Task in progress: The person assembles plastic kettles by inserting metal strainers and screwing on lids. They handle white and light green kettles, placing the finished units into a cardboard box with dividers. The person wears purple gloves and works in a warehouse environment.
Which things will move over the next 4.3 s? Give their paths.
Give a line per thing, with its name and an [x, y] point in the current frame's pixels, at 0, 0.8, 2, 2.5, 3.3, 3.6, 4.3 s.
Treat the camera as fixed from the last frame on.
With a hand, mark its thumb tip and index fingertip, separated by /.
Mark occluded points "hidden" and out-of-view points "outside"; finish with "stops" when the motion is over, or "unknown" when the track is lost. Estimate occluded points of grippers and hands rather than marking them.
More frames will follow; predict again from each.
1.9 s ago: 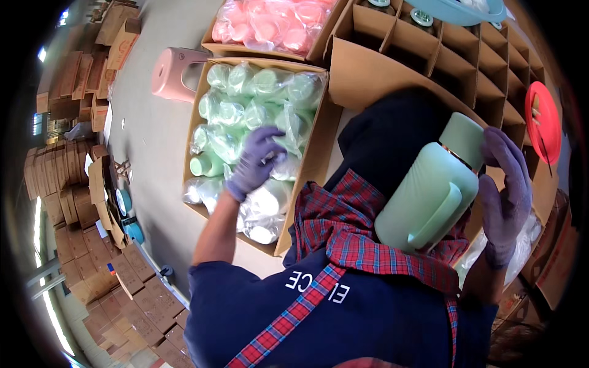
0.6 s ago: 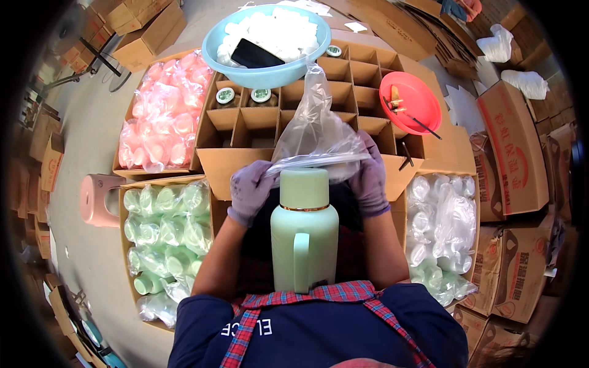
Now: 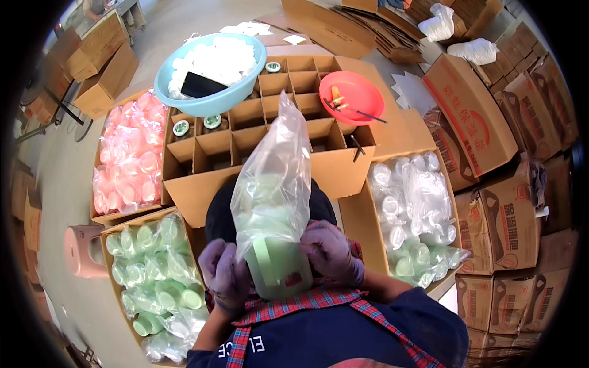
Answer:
light green kettle: [275, 244] [297, 254] [452, 231] stops
clear plastic bag: [273, 184] [315, 245] [451, 231] stops
clear plastic bag: hidden [443, 231] [443, 231] [443, 231] [443, 231] [443, 231] [341, 231]
left hand: [242, 259]/[235, 250] [235, 298]/[239, 292] [187, 211]/[190, 202] [136, 221]/[131, 216] [150, 210]/[143, 206] [138, 220]/[131, 216] [163, 187]/[164, 179]
right hand: [302, 244]/[303, 242] [300, 257]/[294, 249] [434, 234]/[433, 231] [440, 246]/[441, 238] [472, 219]/[474, 220] [454, 229]/[455, 230] [354, 278]/[351, 279]

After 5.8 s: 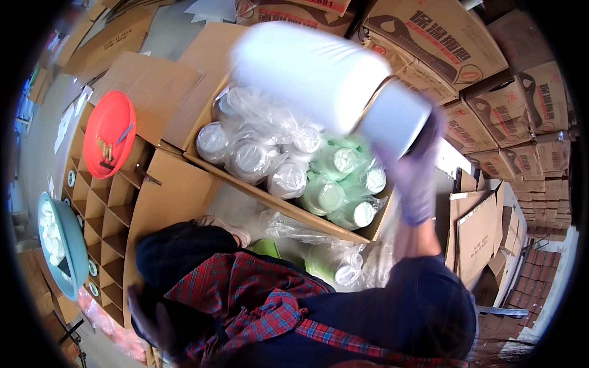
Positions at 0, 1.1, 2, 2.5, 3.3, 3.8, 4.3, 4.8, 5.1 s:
white kettle body: [311, 75] [132, 332] [132, 332] [132, 332] [119, 334] [140, 358] [179, 361] [161, 341] [160, 363]
round white kettle base with black center: hidden [119, 316] [91, 284] [106, 282] [106, 295] stops
white cup-shaped kettle lid: [394, 120] hidden hidden hidden [152, 296] [147, 321] [132, 310] [77, 186] [77, 186]
thin metal trimming knife: [125, 133] [125, 133] [125, 133] [125, 133] [148, 256] [147, 303] [156, 309] [165, 314] [170, 318]
left hand: [143, 304]/[127, 289] [124, 342]/[112, 315] [97, 300]/[88, 282] [105, 298]/[101, 286] [115, 342]/[119, 333] [142, 364]/[135, 355] [148, 352]/[149, 343] [141, 347]/[142, 338] [155, 361]/[136, 341]
right hand: [364, 150]/[412, 98] [132, 289]/[126, 262] [96, 284]/[83, 262] [102, 263]/[101, 249] [137, 276]/[122, 250] [159, 342]/[127, 294] [130, 299]/[82, 293] [101, 262]/[88, 247] [164, 339]/[154, 328]

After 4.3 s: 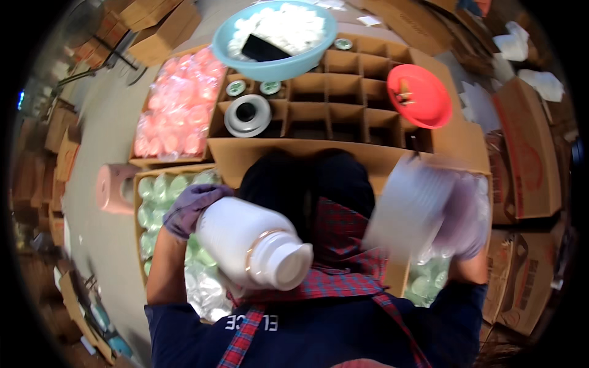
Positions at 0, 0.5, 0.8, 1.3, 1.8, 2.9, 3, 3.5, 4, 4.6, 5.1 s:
white kettle body: [247, 242] [253, 209] [279, 238] [310, 245] [319, 250] [308, 254] [309, 262] [330, 254] [314, 248] [318, 253] [295, 264]
white cup-shaped kettle lid: [405, 210] [428, 102] stops
thin metal trimming knife: [359, 219] [357, 227] [357, 232] [371, 248] [358, 248] [416, 212] [416, 213] [424, 223] [366, 258] [430, 231] [356, 260]
left hand: [220, 193]/[227, 189] [212, 177]/[225, 177] [238, 215]/[239, 177] [289, 272]/[313, 205] [298, 281]/[325, 221] [287, 234]/[315, 221] [295, 227]/[319, 227] [297, 252]/[301, 221] [290, 217]/[275, 212] [310, 230]/[313, 224] [323, 232]/[325, 234]
right hand: [407, 203]/[419, 149] [372, 136]/[368, 111] [329, 235]/[319, 214] [375, 249]/[369, 240] [360, 253]/[356, 247] [365, 234]/[367, 228] [363, 247]/[365, 240] [376, 244]/[378, 239] [372, 259]/[377, 252] [376, 253]/[377, 244] [371, 271]/[366, 255]

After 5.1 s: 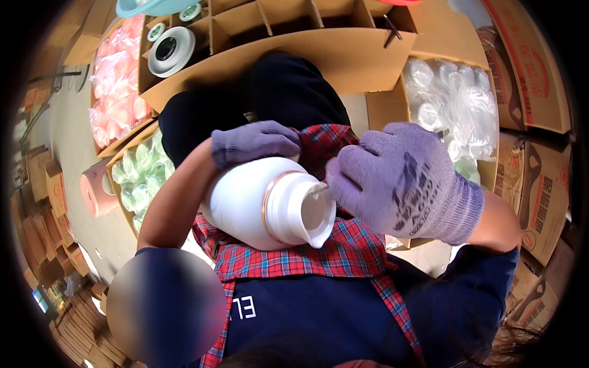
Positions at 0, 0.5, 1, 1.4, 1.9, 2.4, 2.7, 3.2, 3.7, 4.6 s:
white kettle body: [262, 203] [265, 202] [265, 204] [252, 155] [252, 153] [257, 149] [262, 148] [263, 144] [257, 127] [262, 127]
thin metal trimming knife: [322, 190] [306, 194] [427, 178] [373, 180] [343, 179] [335, 200] [333, 196] [345, 168] [349, 138] [317, 103]
left hand: [289, 153]/[294, 153] [287, 169]/[305, 160] [286, 166]/[300, 159] [200, 159]/[183, 152] [207, 164]/[191, 163] [244, 195]/[220, 195] [252, 193]/[229, 188] [247, 184]/[232, 180] [222, 148]/[208, 158] [224, 128]/[205, 135]
right hand: [357, 199]/[343, 177] [345, 208]/[326, 180] [346, 213]/[319, 193] [344, 208]/[333, 134] [326, 186]/[313, 136] [348, 212]/[343, 197] [345, 209]/[351, 200] [365, 181]/[363, 163] [366, 154]/[365, 126] [345, 96]/[343, 91]

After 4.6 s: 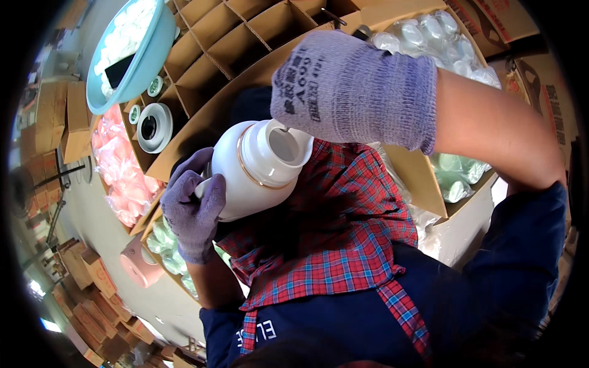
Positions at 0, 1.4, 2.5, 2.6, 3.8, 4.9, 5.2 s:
white kettle body: [253, 168] [289, 212] [287, 215] [286, 217] [296, 219] [268, 194] [268, 192]
thin metal trimming knife: [287, 130] [338, 176] [408, 85] [342, 181] [339, 189] [350, 197] [347, 183]
left hand: [221, 182]/[208, 193] [266, 189]/[257, 195] [266, 183]/[272, 181] [265, 185]/[271, 183] [265, 226]/[245, 231] [275, 241]/[261, 235] [285, 236]/[264, 236]
right hand: [309, 111]/[305, 107] [362, 169]/[363, 161] [359, 168]/[349, 153] [362, 170]/[353, 155] [368, 170]/[343, 160] [366, 205]/[377, 191] [353, 198]/[362, 179]

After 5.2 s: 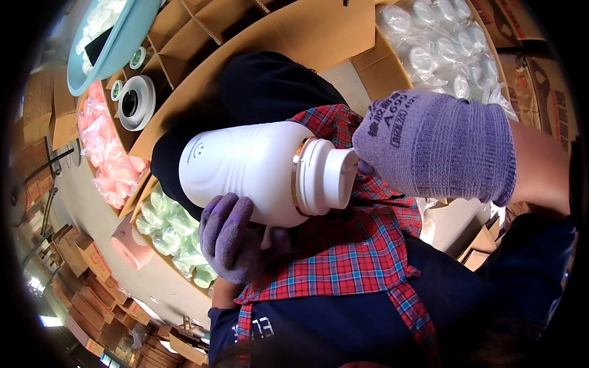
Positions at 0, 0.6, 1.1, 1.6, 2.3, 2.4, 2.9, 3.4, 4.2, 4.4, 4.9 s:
white kettle body: [260, 174] [246, 175] [137, 195] [105, 253] [95, 257] [94, 264] [88, 275] [92, 271] [111, 259] [115, 242] [122, 172]
thin metal trimming knife: [354, 167] [347, 136] [186, 234] [256, 351] [207, 240] [213, 241] [199, 247] [200, 232] [157, 248] [147, 247] outside
left hand: [280, 225]/[257, 226] [231, 212]/[213, 225] [94, 208]/[103, 199] [100, 266]/[110, 268] [109, 278]/[121, 287] [110, 282]/[122, 294] [110, 288]/[122, 307] [112, 292]/[122, 301] [109, 272]/[116, 284] [103, 260]/[114, 267] [87, 212]/[89, 190]
right hand: [361, 185]/[372, 163] [386, 146]/[355, 96] [188, 245]/[125, 207] [234, 313]/[159, 337] [244, 261]/[207, 234] [244, 266]/[212, 235] [228, 256]/[183, 239] [258, 242]/[196, 221] [199, 231]/[99, 241] unknown

